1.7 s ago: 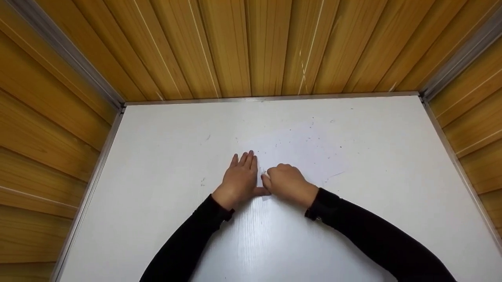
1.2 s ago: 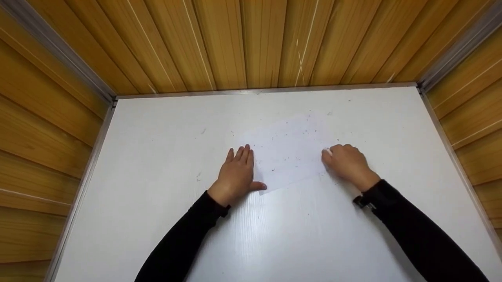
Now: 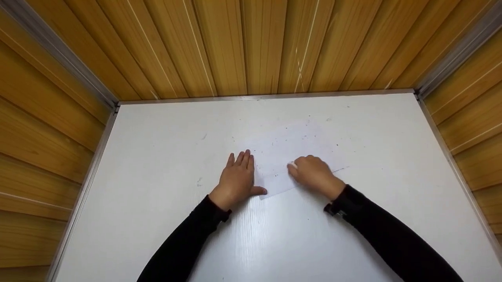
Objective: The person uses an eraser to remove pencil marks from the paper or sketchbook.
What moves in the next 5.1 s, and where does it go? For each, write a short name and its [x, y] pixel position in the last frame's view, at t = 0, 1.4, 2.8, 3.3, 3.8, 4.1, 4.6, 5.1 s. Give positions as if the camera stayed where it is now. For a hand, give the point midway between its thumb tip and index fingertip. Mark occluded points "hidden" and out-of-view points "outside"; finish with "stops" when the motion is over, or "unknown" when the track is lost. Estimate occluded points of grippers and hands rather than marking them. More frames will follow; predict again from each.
small white eraser: [293, 164] [276, 158] [272, 153] [319, 140] [283, 148] [262, 152] [315, 135] [286, 142]
right hand: [299, 170] [285, 166] [281, 161] [325, 148] unknown

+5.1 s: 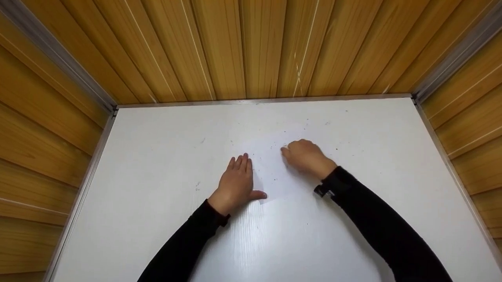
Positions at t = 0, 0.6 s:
small white eraser: [285, 146] [273, 146]
right hand: [292, 154] [276, 154]

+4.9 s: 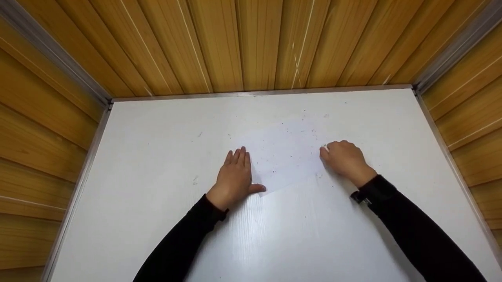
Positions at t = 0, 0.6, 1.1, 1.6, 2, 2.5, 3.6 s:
small white eraser: [325, 147] [263, 174] [313, 153] [319, 150] [262, 174] [301, 145] hidden
right hand: [329, 153] [272, 182] [316, 160] [320, 157] [271, 181] [304, 152] unknown

